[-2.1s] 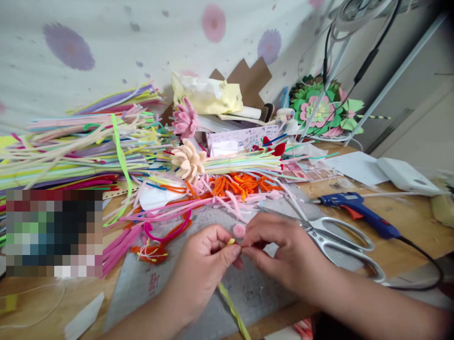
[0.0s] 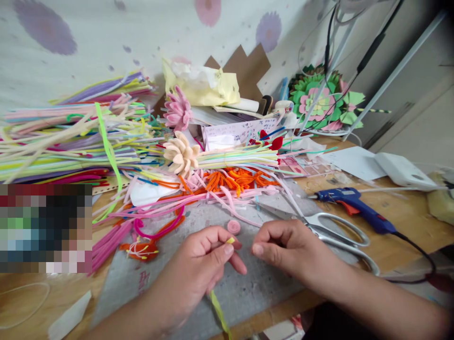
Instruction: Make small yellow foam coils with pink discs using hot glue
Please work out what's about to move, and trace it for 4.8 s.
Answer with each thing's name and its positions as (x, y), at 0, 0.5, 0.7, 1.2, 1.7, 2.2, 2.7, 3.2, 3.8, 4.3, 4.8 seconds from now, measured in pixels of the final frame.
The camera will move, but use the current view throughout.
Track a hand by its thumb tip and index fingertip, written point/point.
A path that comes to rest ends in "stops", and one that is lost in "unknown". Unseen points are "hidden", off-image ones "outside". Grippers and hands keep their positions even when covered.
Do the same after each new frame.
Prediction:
yellow foam strip: (215, 301) (217, 313) (207, 311) (258, 231) (284, 219) (262, 285) (241, 261) (228, 243) (198, 299) (197, 300) (197, 289)
left hand: (238, 242)/(239, 250) (245, 250)/(243, 261) (240, 244)/(239, 260) (240, 248)/(239, 274) (230, 236)/(226, 260) (236, 286)/(251, 246) (237, 262)/(233, 280) (224, 242)/(217, 258) (235, 238)/(230, 253) (236, 241)/(229, 253) (230, 230)/(228, 229)
right hand: (250, 250)/(254, 262) (238, 246)/(237, 251) (244, 234)/(247, 241) (281, 205)/(288, 212) (348, 188)/(350, 202) (259, 290)/(274, 295) (246, 253)/(254, 262) (267, 217)/(260, 214) (250, 243)/(241, 236) (252, 210)/(245, 211) (251, 200)/(250, 207)

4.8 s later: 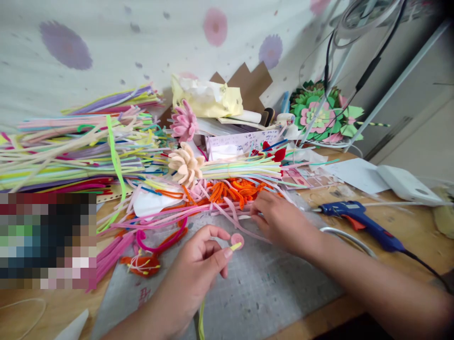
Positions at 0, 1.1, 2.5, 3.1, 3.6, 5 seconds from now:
yellow foam strip: (201, 310) (205, 306) (201, 326) (207, 302) (211, 295) (203, 298)
blue hot glue gun: (357, 216) (357, 216) (357, 216) (357, 216) hidden (295, 245)
left hand: (235, 246)/(233, 243) (228, 240)/(224, 253) (238, 255)/(237, 265) (235, 249)/(234, 262) (237, 247)/(233, 257) (219, 237)/(215, 247)
right hand: (256, 213)/(254, 220) (249, 215)/(248, 222) (308, 226)/(298, 229) (365, 227)/(373, 233) unknown

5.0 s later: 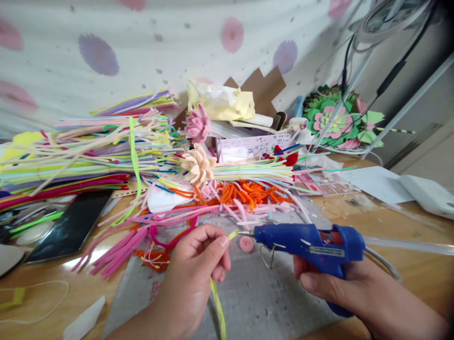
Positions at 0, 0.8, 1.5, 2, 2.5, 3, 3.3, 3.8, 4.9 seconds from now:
yellow foam strip: (216, 295) (217, 296) (217, 296) (226, 302) (231, 297) (227, 292) (225, 301) (222, 302) (222, 311)
blue hot glue gun: (316, 248) (316, 253) (319, 255) (399, 204) (392, 216) (386, 228) stops
left hand: (231, 237)/(227, 246) (234, 240)/(231, 249) (235, 240)/(231, 252) (239, 242)/(233, 249) (246, 243)/(238, 247) (243, 238)/(234, 248) (242, 239)/(236, 251) (242, 241)/(237, 255) (244, 250)/(240, 264)
right hand: (294, 275)/(296, 277) (296, 277)/(298, 282) (298, 278)/(301, 282) (374, 208)/(382, 225) unknown

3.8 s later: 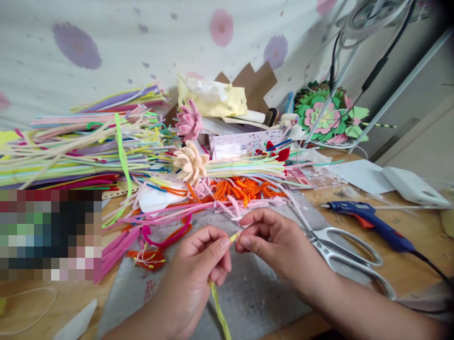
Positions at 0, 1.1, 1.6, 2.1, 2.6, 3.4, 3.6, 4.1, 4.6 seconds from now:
yellow foam strip: (215, 297) (215, 305) (216, 307) (216, 311) (213, 313) (213, 265) (214, 266) (215, 266) (216, 271)
left hand: (234, 236)/(230, 250) (237, 245)/(233, 259) (240, 253)/(238, 265) (238, 251)/(238, 263) (238, 252)/(239, 264) (238, 257)/(239, 269) (238, 258)/(238, 270) (238, 258)/(238, 269) (238, 262)/(244, 272)
right hand: (235, 240)/(242, 226) (261, 238)/(256, 235) (247, 246)/(253, 252) (246, 250)/(252, 256) (251, 253)/(249, 259) (241, 266)/(242, 259) (242, 266)/(241, 259) (245, 257)/(237, 261) (245, 255)/(241, 267)

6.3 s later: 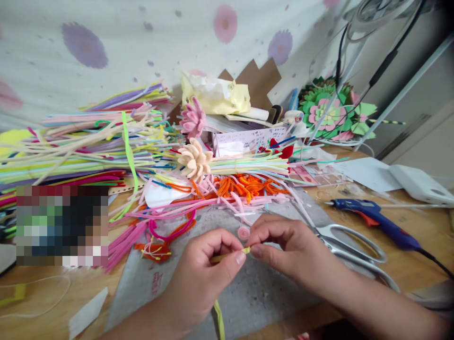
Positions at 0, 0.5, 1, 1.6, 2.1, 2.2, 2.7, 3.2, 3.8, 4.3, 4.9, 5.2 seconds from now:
yellow foam strip: (220, 259) (220, 256) (222, 259) (219, 259) (222, 261) (220, 261) (223, 304) (221, 265) (221, 266) (223, 265) (221, 265) (219, 310)
left hand: (243, 250)/(242, 257) (241, 252)/(237, 260) (241, 256)/(244, 258) (240, 253)/(240, 261) (242, 256)/(244, 262) (242, 256)/(243, 263) (242, 257)/(241, 265) (243, 258)/(246, 267) (241, 255)/(253, 262) (241, 254)/(246, 271) (240, 252)/(246, 266) (242, 246)/(243, 261)
right hand: (249, 248)/(246, 254) (245, 253)/(245, 258) (247, 246)/(253, 251) (248, 250)/(251, 259) (249, 251)/(253, 255) (249, 253)/(251, 256) (248, 248)/(247, 253) (242, 263)/(242, 256) (253, 250)/(241, 255) (255, 246)/(246, 253) (250, 251)/(258, 256) (263, 232)/(251, 239)

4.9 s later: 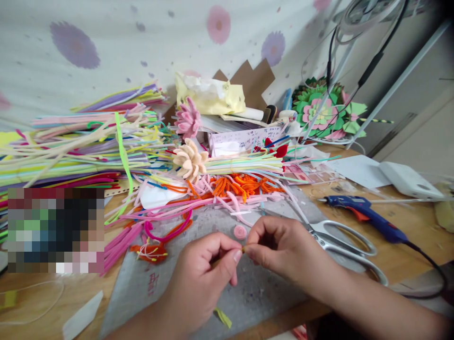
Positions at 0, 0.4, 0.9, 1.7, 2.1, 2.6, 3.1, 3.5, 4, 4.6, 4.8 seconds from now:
yellow foam strip: (217, 263) (214, 307) (216, 305) (221, 313) (222, 314) (215, 286) (217, 277) (216, 280) (211, 277) stops
blue hot glue gun: (361, 210) (361, 210) (361, 210) (361, 210) (361, 210) (361, 210) (361, 207) (362, 204) hidden (281, 232) (284, 231)
left hand: (236, 251)/(242, 263) (237, 244)/(238, 259) (237, 242)/(238, 258) (236, 248)/(240, 260) (240, 250)/(243, 264) (233, 232)/(230, 248) (230, 228)/(227, 245) (230, 227)/(230, 232) (225, 223)/(225, 229) (220, 224)/(224, 231) (222, 225)/(226, 231)
right hand: (246, 249)/(253, 253) (256, 229)/(246, 237) (239, 250)/(243, 247) (237, 251)/(250, 249) (237, 260)/(252, 251) unknown

